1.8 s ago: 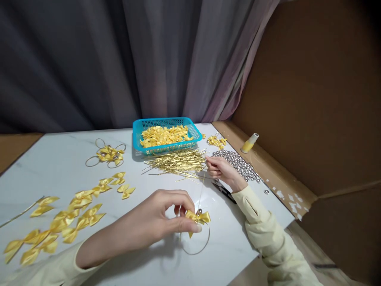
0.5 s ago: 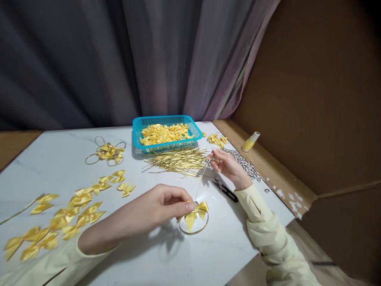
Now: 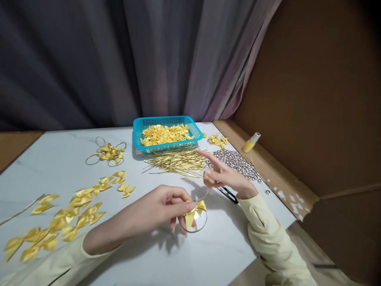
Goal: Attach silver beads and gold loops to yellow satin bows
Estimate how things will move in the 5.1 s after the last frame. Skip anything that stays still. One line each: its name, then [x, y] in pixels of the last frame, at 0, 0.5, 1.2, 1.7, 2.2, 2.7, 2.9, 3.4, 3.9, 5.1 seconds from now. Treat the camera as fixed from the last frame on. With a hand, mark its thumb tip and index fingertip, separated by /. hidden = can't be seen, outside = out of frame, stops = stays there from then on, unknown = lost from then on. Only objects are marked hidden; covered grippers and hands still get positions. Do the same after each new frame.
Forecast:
yellow bow with silver bead and gold loop: [195, 212] [193, 209] [191, 213] [191, 212] [193, 211] [189, 210] [190, 209] [190, 205] [192, 205] [196, 208]
left hand: [200, 206]/[195, 219] [199, 201]/[193, 213] [198, 209]/[192, 218] [197, 207]/[193, 216] [197, 204]/[194, 211] [192, 204]/[190, 212] [193, 203]/[190, 209] [195, 203]/[191, 204] [192, 203]/[187, 203] [199, 205]/[197, 210]
right hand: [206, 173]/[197, 157] [208, 221]/[184, 191] [202, 205]/[204, 210] [201, 200]/[204, 206] [199, 198]/[202, 203] [200, 204]/[199, 207] [197, 206]/[198, 211] [198, 204]/[199, 208] [211, 194]/[206, 201] [194, 195]/[195, 199]

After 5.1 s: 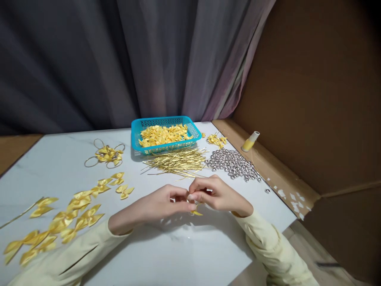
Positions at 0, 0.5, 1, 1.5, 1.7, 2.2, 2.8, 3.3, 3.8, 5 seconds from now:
yellow bow with silver bead and gold loop: [193, 209] [187, 207] [187, 208] [185, 195] [187, 195] [190, 192] [190, 196] [190, 198] [191, 201] [170, 202]
black thread snips: hidden hidden [225, 191] [221, 185] [231, 186] [212, 218] [208, 211] [205, 210] [204, 212] [217, 218]
left hand: [196, 206]/[195, 211] [196, 193]/[199, 211] [193, 195]/[197, 203] [187, 183]/[193, 189] [187, 182]/[194, 188] [189, 182]/[197, 185] [193, 186]/[200, 186] [193, 188]/[201, 188] [194, 189]/[201, 188] [173, 188]/[178, 184]
right hand: [191, 197]/[192, 200] [193, 191]/[192, 191] [216, 170]/[215, 168] [228, 192]/[226, 195] [237, 189]/[234, 192] [207, 227]/[205, 216] [202, 216]/[198, 206] [200, 213]/[197, 207] [199, 214]/[193, 206] [211, 223]/[207, 214]

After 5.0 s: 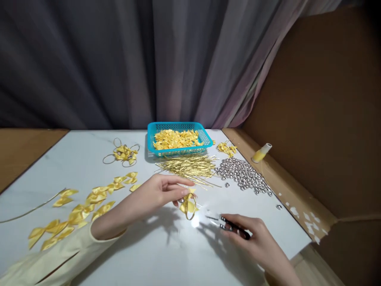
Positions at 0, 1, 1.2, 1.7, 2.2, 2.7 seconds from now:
yellow bow with silver bead and gold loop: [189, 204] [189, 177] [191, 169] [196, 160] [194, 164] [198, 170]
black thread snips: [230, 226] [229, 215] stops
left hand: [192, 190]/[195, 187] [199, 162]/[204, 153] [196, 151]/[202, 152] [193, 161]/[180, 170] [185, 164]/[185, 161] [185, 172]/[199, 170]
right hand: [224, 231]/[219, 221] [198, 178]/[200, 174] [201, 169]/[203, 166] [205, 163]/[208, 161] [201, 171]/[202, 163] [198, 176]/[190, 167]

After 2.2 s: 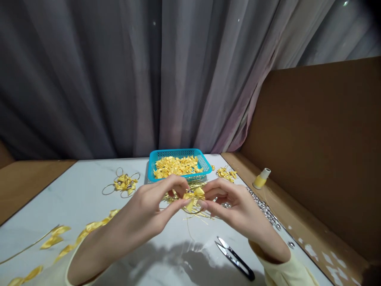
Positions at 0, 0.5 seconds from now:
yellow bow with silver bead and gold loop: [194, 198] [198, 204]
left hand: [185, 198]/[186, 195] [186, 207]/[199, 204]
right hand: [201, 205]/[202, 197] [199, 211]/[190, 201]

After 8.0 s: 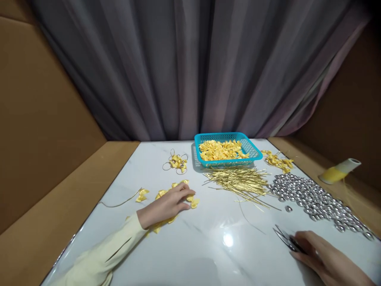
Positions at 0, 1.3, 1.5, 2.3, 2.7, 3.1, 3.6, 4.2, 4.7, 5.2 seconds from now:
yellow satin bow: [192, 201] [240, 210] [242, 217] [210, 203] [213, 203] stops
needle with thin yellow thread: [247, 218] [247, 218] [247, 218] [247, 218] [243, 215] [250, 204] [249, 211] [256, 207] [274, 183] [263, 164]
left hand: [190, 204]/[197, 198] [236, 203]/[233, 217] [239, 220]/[240, 222] [207, 200]/[204, 204] [241, 210]/[237, 208] [260, 205]/[257, 209] [246, 212]/[243, 218] [237, 213]/[243, 192] [297, 188]/[292, 195] [277, 159]/[274, 172]
right hand: [293, 247]/[296, 246] [239, 210]/[242, 219] [239, 216]/[248, 229] [258, 212]/[250, 209] [248, 214]/[252, 210] [255, 198]/[258, 199] [266, 214]/[266, 208] [274, 206]/[277, 211] [294, 174]/[297, 185] [283, 161]/[284, 176]

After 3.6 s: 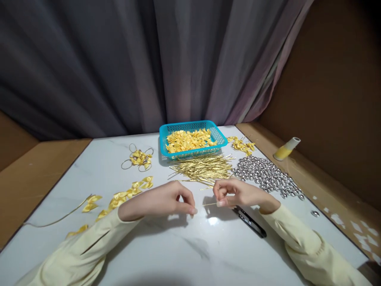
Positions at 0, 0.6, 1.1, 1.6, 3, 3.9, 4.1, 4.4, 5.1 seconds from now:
needle with thin yellow thread: [208, 205] [212, 201] [224, 175] [214, 159] [221, 186] [214, 173] [214, 170] [217, 169] [223, 175]
left hand: [196, 211]/[195, 217] [185, 216]/[196, 190] [235, 182]/[234, 188] [217, 154]/[215, 168] [220, 184]/[215, 192] [220, 162]/[217, 184] [220, 162]/[219, 183] [220, 164]/[221, 176] [225, 173]/[230, 186]
right hand: [218, 208]/[220, 201] [220, 201]/[224, 205] [231, 169]/[237, 177] [222, 155]/[226, 170] [233, 203]/[222, 164] [219, 179]/[223, 190] [219, 177]/[227, 194] [223, 176]/[232, 191] [228, 185]/[239, 201]

